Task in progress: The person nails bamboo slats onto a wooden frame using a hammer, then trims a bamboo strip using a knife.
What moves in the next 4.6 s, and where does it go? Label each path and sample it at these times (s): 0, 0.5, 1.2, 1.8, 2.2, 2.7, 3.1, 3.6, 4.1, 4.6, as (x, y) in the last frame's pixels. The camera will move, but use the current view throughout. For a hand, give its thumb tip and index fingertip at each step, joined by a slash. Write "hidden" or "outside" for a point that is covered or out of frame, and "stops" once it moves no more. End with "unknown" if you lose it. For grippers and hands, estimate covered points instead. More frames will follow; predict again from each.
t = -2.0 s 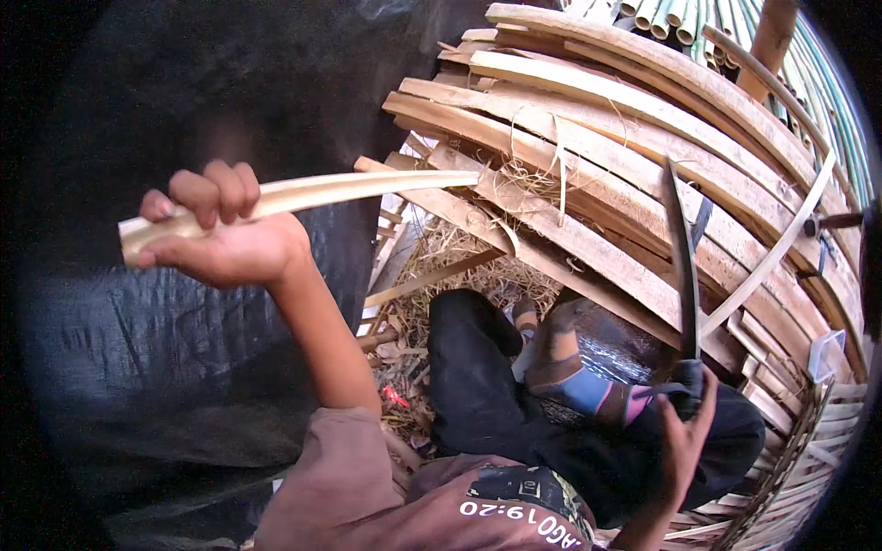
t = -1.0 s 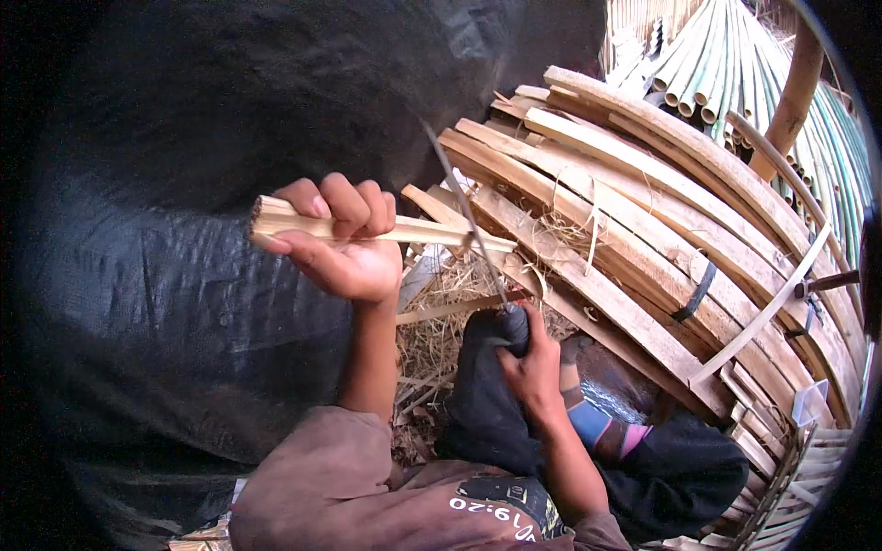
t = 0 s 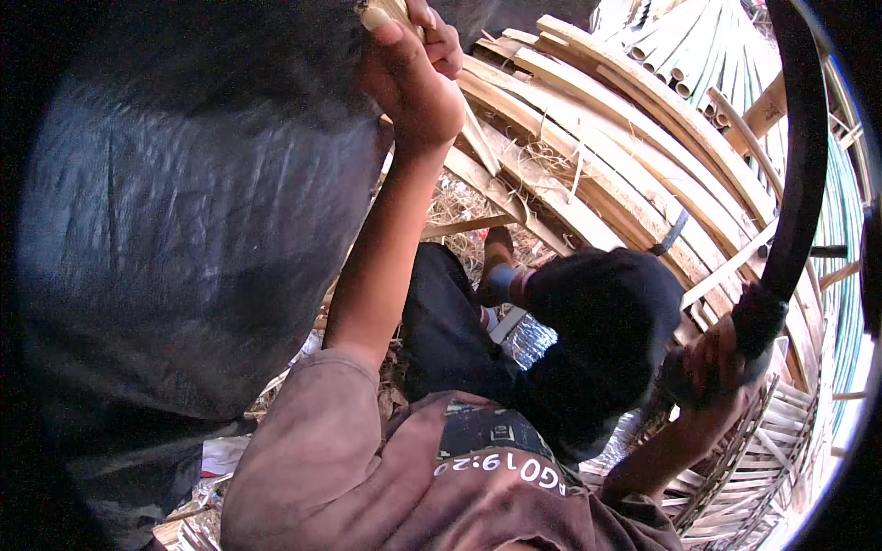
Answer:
pale bamboo strip: (466, 121) (450, 143) (539, 129) (469, 139) (447, 123) (442, 156) (416, 167) (408, 164) (424, 160) (439, 149)
long knife with black handle: (802, 179) (628, 156) (588, 204) (565, 231) (531, 223) (512, 189) (428, 181) (452, 190) (477, 179) (484, 175)
left hand: (364, 35)/(423, 21) (347, 51)/(386, 25) outside (274, 74)/(347, 45) (270, 78)/(340, 49) (301, 211)/(363, 141) (273, 248)/(317, 178) (268, 234)/(311, 176) (283, 252)/(329, 184) (287, 236)/(340, 159)
right hand: (719, 343)/(736, 309) (605, 294)/(639, 249) (608, 308)/(618, 277) (583, 330)/(594, 298) (565, 330)/(570, 300) (542, 306)/(554, 259) (498, 283)/(504, 239) (515, 288)/(519, 245) (523, 261)/(530, 226) (539, 263)/(542, 232)

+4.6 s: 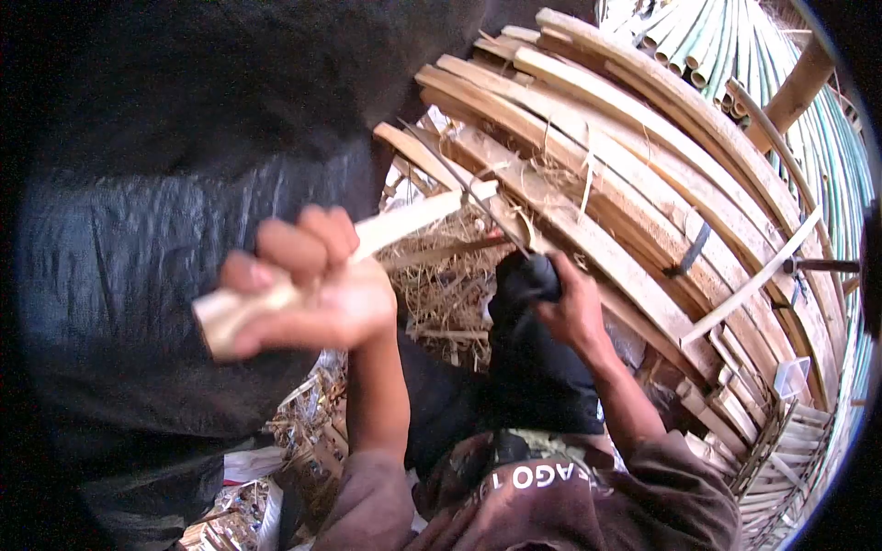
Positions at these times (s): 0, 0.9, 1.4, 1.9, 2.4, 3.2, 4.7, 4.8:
pale bamboo strip: (375, 233) (437, 142) (441, 131) (408, 141) (415, 125) (442, 124) (424, 144) (422, 145)
long knife with black handle: (478, 202) (480, 167) (492, 184) (521, 207) (542, 208) (513, 204) (484, 209) (489, 208)
left hand: (223, 360)/(261, 268) (185, 183)/(303, 83) (187, 165)/(302, 80) (171, 193)/(273, 98) (179, 154)/(275, 82) (192, 146)/(301, 63) (191, 173)/(266, 93) (182, 176)/(263, 97)
right hand: (541, 297)/(545, 263) (537, 302)/(552, 247) (557, 306)/(566, 257) (564, 306)/(575, 270) (554, 304)/(567, 276) (559, 321)/(573, 276) (539, 331)/(558, 279) (542, 322)/(560, 277)

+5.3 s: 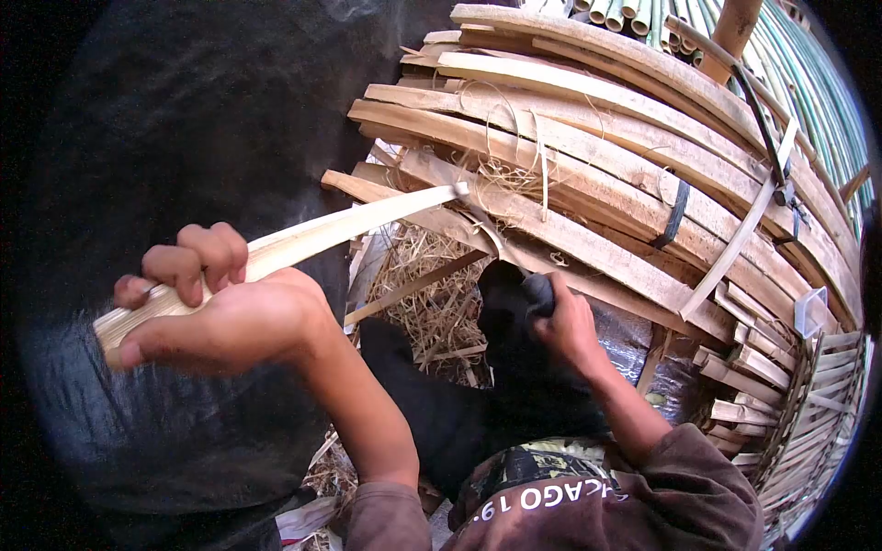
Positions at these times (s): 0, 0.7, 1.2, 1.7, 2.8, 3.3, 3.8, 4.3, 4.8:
long knife with black handle: (489, 227) (478, 229) (453, 230) (442, 241) (470, 219) (484, 225) (493, 230) (424, 232) (495, 228)
left hand: (115, 363)/(146, 262) (117, 355)/(147, 266) (113, 339)/(158, 260) (112, 333)/(156, 265) (118, 335)/(145, 258) (119, 311)/(145, 245) (111, 295)/(152, 245) (109, 316)/(148, 273) (119, 296)/(166, 273)
right hand: (538, 320)/(548, 284) (530, 322)/(534, 284) (519, 333)/(521, 288) (518, 345)/(520, 299) (526, 311)/(534, 277) (534, 314)/(546, 279) (542, 320)/(554, 286) (506, 346)/(507, 297) (540, 318)/(549, 285)

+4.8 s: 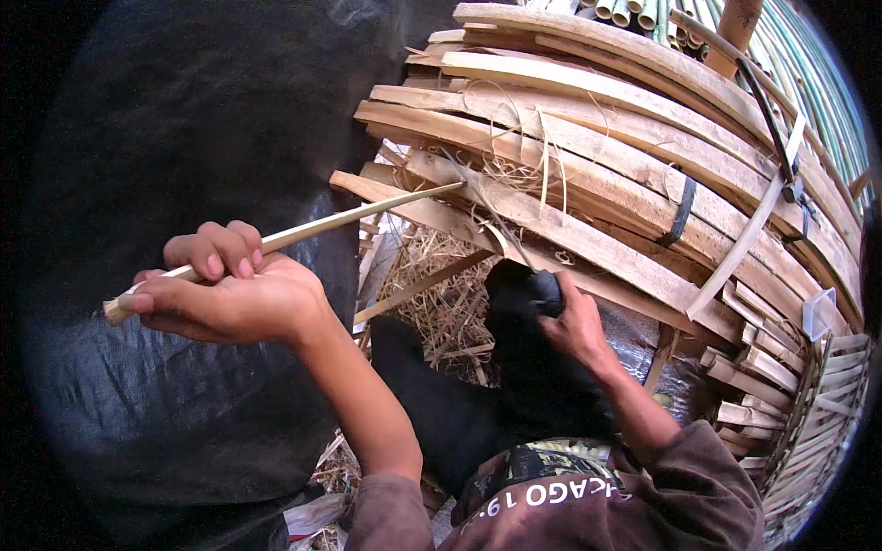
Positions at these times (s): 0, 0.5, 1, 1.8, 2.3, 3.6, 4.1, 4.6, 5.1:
pale bamboo strip: (289, 237) (292, 255) (289, 256) (293, 215) (295, 204) (303, 257) (307, 262) (322, 287) (322, 303)
long knife with black handle: (499, 227) (467, 223) (475, 217) (488, 217) (449, 224) (452, 234) (443, 235) (512, 223) (466, 224)
left hand: (130, 297)/(175, 274) (140, 334)/(182, 285) (137, 320)/(175, 291) (123, 257)/(181, 248) (127, 230)/(172, 231) (152, 357)/(175, 294) (159, 366)/(182, 298) (188, 384)/(223, 357) (201, 394)/(240, 374)
right hand: (544, 316)/(553, 284) (533, 313)/(532, 274) (537, 309)/(540, 273) (541, 310)/(548, 275) (532, 330)/(538, 279) (532, 329)/(533, 280) (537, 333)/(537, 283) (547, 316)/(559, 278) (545, 312)/(544, 271)

